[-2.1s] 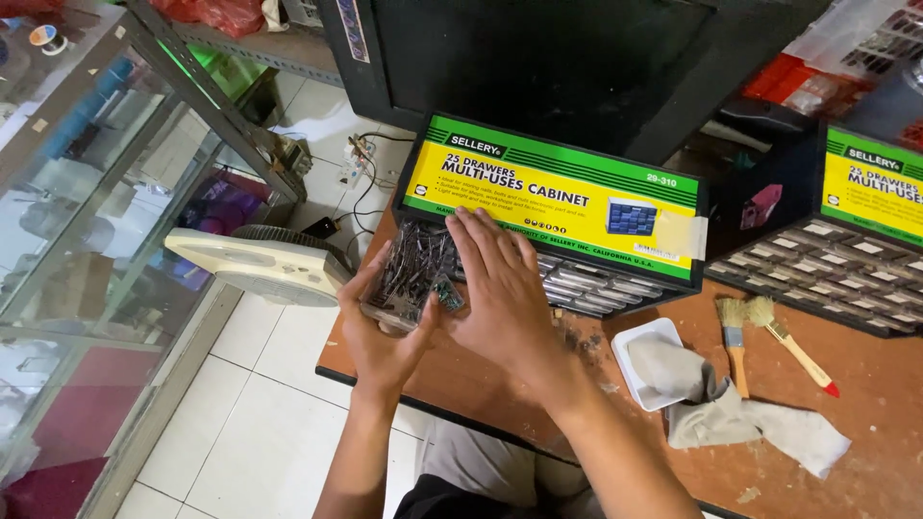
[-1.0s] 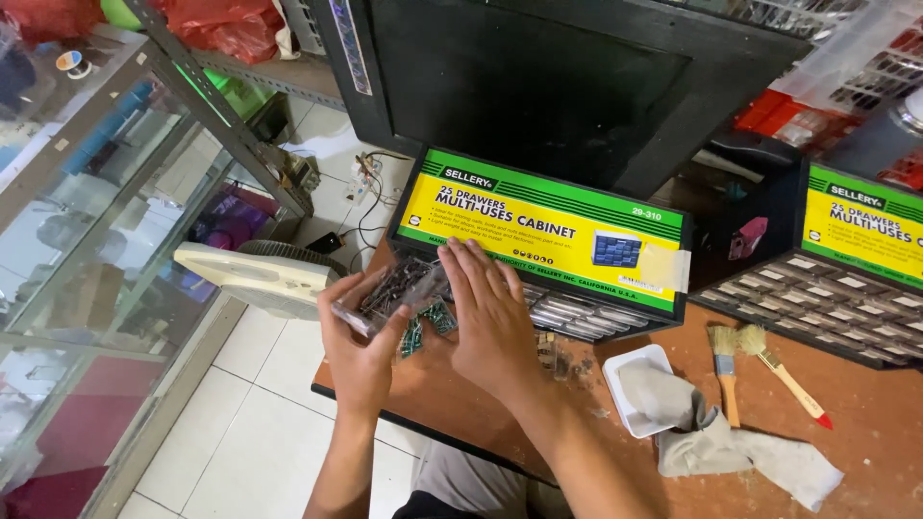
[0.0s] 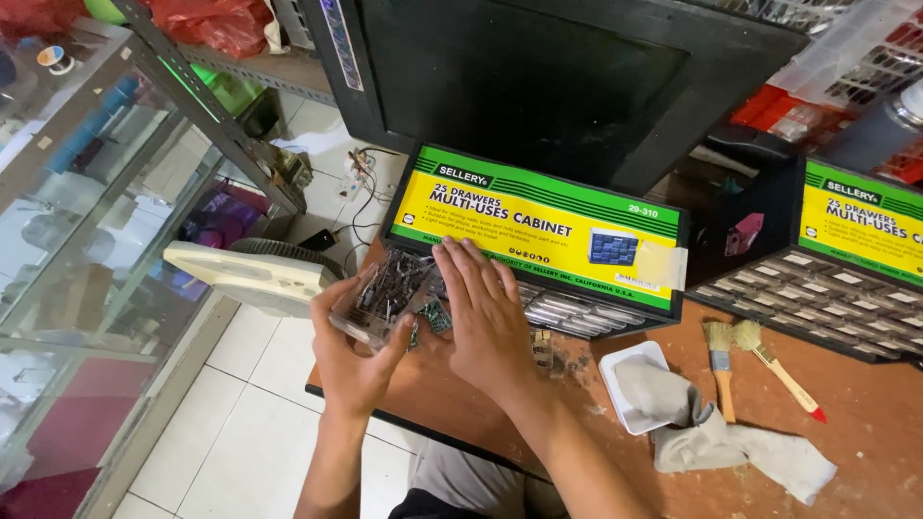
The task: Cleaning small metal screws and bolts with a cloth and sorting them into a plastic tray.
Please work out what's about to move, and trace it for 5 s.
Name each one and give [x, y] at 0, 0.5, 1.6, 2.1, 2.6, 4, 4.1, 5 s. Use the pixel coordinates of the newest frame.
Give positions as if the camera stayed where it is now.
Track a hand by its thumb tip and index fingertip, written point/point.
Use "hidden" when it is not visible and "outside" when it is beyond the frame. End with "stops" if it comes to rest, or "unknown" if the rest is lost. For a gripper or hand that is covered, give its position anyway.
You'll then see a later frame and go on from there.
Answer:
left hand: [413, 315]/[354, 278] [420, 319]/[362, 284] [417, 318]/[357, 285] [418, 315]/[359, 279] [434, 314]/[368, 285] [429, 316]/[363, 292] stops
right hand: [432, 326]/[435, 250] [420, 321]/[433, 248] [428, 324]/[434, 249] [430, 323]/[436, 249] [427, 319]/[437, 250] [426, 315]/[441, 260] [456, 325]/[460, 297] [434, 289]/[437, 271]

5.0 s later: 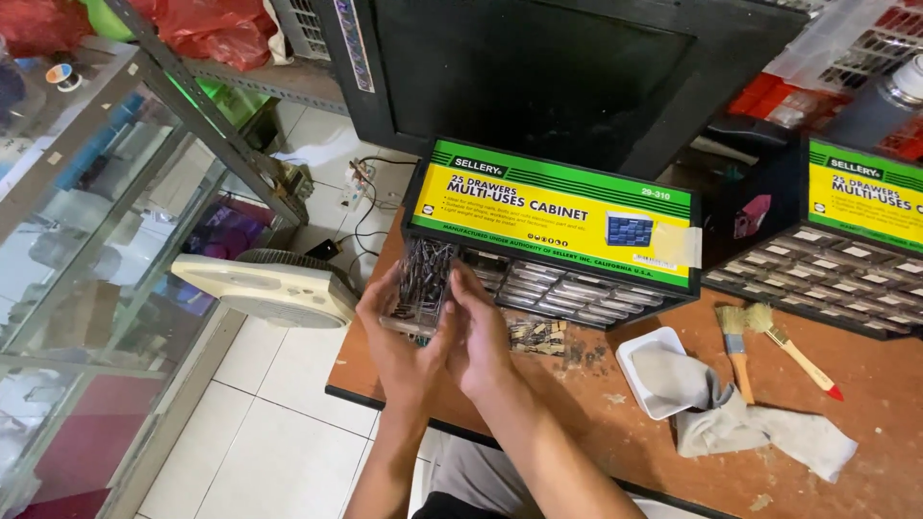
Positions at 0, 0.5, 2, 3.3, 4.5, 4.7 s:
clear drawer of dark metal parts: [423, 284] [425, 271] [440, 248] [440, 248] hidden hidden
clear plastic drawer for tan and black parts: [537, 336] [537, 336] [537, 336] [722, 359] [765, 357] [738, 366]
white plastic tray: [652, 371] [652, 371] [652, 371] [652, 371] [679, 375] [668, 386]
grey cloth: [733, 420] [733, 420] [733, 420] [758, 399] [862, 424] [862, 424]
pile of small tan and black parts: [538, 336] [538, 336] [538, 336] [716, 358] [761, 358] [731, 370]
left hand: [454, 308]/[385, 278] [461, 279]/[395, 247] [496, 372]/[517, 333] [644, 386]/[640, 336] [699, 323]/[675, 316] [685, 327]/[663, 321]
right hand: [454, 278]/[454, 262] [449, 256]/[448, 242] [591, 367]/[595, 348] [742, 373]/[743, 367] [744, 381]/[757, 364] [707, 389]/[742, 373]

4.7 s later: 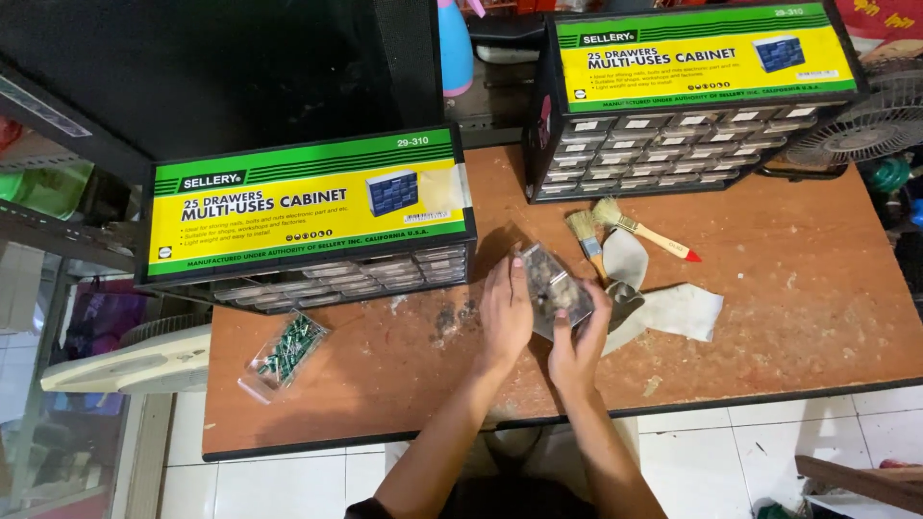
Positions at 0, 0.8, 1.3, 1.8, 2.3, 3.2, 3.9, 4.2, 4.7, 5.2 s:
clear plastic drawer for tan and black parts: [552, 288] [571, 252] [520, 232] stops
grey cloth: [649, 303] [649, 303] [649, 303] [625, 314] [618, 304] [597, 260] [573, 224] [567, 211] [565, 224] [544, 241]
pile of small tan and black parts: [552, 293] [539, 311] [531, 315] [543, 316] stops
handful of small tan and black parts: hidden hidden hidden hidden hidden [537, 261] [539, 238] [534, 230] [534, 247] [538, 251]
left hand: [520, 260]/[513, 257] [511, 293]/[519, 270] [502, 302]/[509, 284] [539, 323]/[540, 315] [542, 307]/[544, 297] [537, 263]/[542, 257] [537, 241]/[541, 240] [539, 239]/[544, 236] [528, 259]/[531, 252] [526, 252]/[535, 248]
right hand: [561, 310]/[586, 282] [634, 265]/[640, 252] [580, 257]/[598, 246] [607, 314]/[607, 310] [668, 275]/[670, 268] [610, 234]/[617, 226] [564, 249]/[558, 218] [566, 222]/[567, 216] [591, 212]/[599, 218] [559, 224]/[576, 226]

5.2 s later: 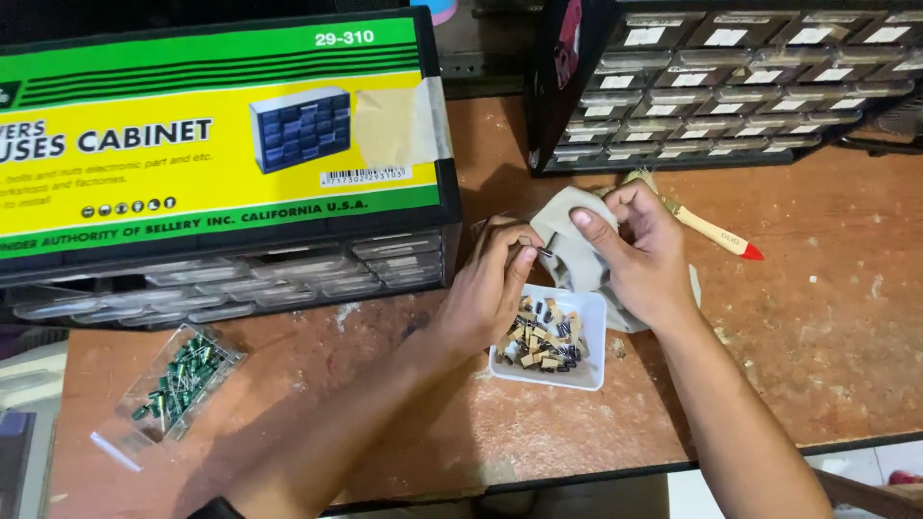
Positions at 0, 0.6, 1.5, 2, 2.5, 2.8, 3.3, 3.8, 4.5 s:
grey cloth: [577, 242] [562, 260] [561, 257] [564, 258] [582, 246] [564, 261] [564, 262] [563, 265] [576, 253]
left hand: [525, 253]/[538, 247] [533, 252]/[534, 241] [539, 254]/[535, 239] [541, 257]/[542, 243] [539, 254]/[538, 243] [534, 254]/[538, 241] [536, 254]/[540, 240] [549, 268]/[555, 250] [545, 255]/[554, 242]
right hand: [577, 211]/[601, 215] [596, 252]/[565, 219] [564, 258]/[561, 246] [565, 260]/[559, 251] [600, 216]/[599, 210] [570, 260]/[557, 245] [570, 265]/[561, 237] [546, 268]/[544, 261] [565, 241]/[570, 233]

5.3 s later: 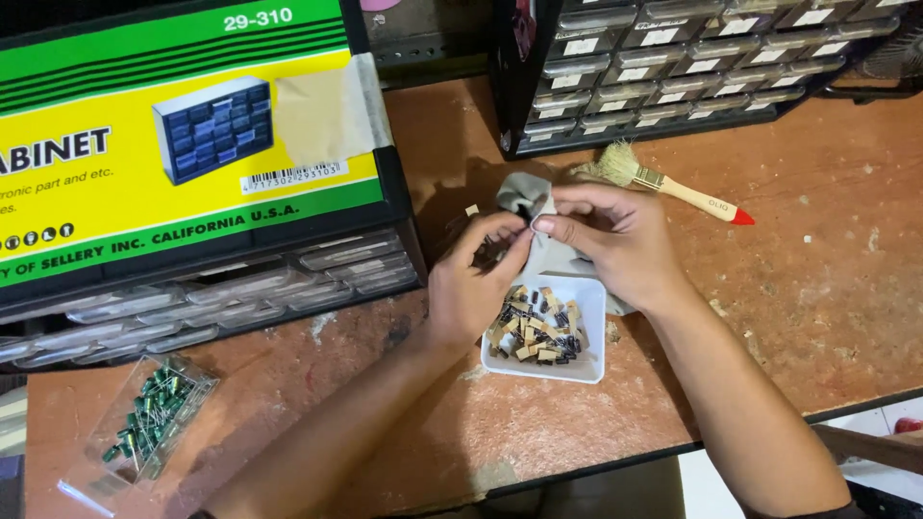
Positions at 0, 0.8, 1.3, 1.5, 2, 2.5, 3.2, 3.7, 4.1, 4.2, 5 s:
grey cloth: [545, 231] [574, 241] [576, 243] [569, 244] [561, 248] [586, 251] [569, 239] [557, 248] stops
left hand: [531, 233]/[521, 219] [528, 228]/[527, 214] [483, 234]/[512, 202] [480, 234]/[506, 192] [494, 228]/[514, 194] [508, 223]/[506, 181] [504, 225]/[523, 207] [528, 229]/[522, 222] [503, 226]/[516, 206] [508, 224]/[516, 203] [512, 228]/[517, 225]
right hand: [536, 230]/[539, 203] [568, 205]/[570, 165] [575, 179]/[568, 169] [563, 192]/[559, 167] [559, 224]/[546, 209] [583, 224]/[566, 204] [561, 209]/[570, 166] [554, 232]/[555, 176] [558, 225]/[577, 192] [558, 215]/[577, 185] [544, 235]/[537, 237]

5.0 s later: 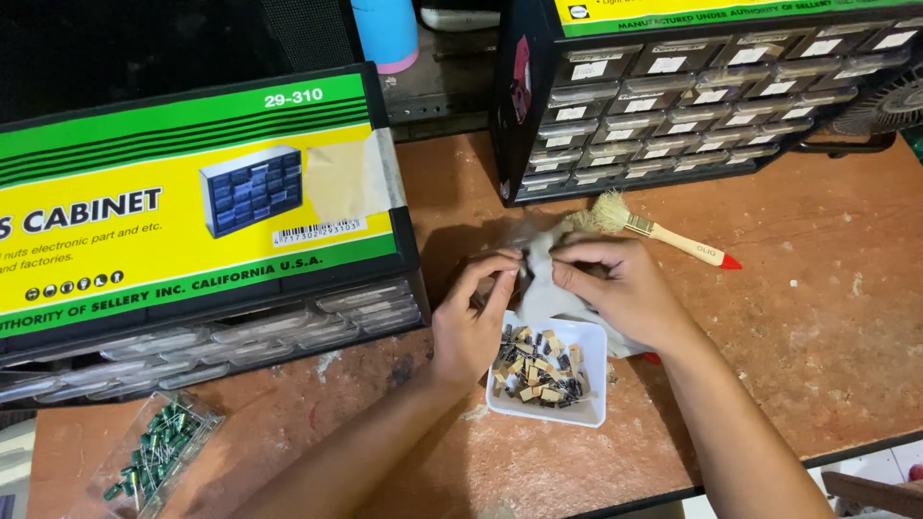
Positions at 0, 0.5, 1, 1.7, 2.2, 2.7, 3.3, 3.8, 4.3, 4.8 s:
right hand: [544, 277]/[538, 279] [553, 258]/[542, 251] [553, 261]/[542, 264] [546, 267]/[538, 262] [545, 259]/[543, 257] [534, 275]/[533, 267] [545, 282]/[540, 268] [534, 279]/[536, 270] [538, 274]/[546, 277] [531, 280]/[546, 285]

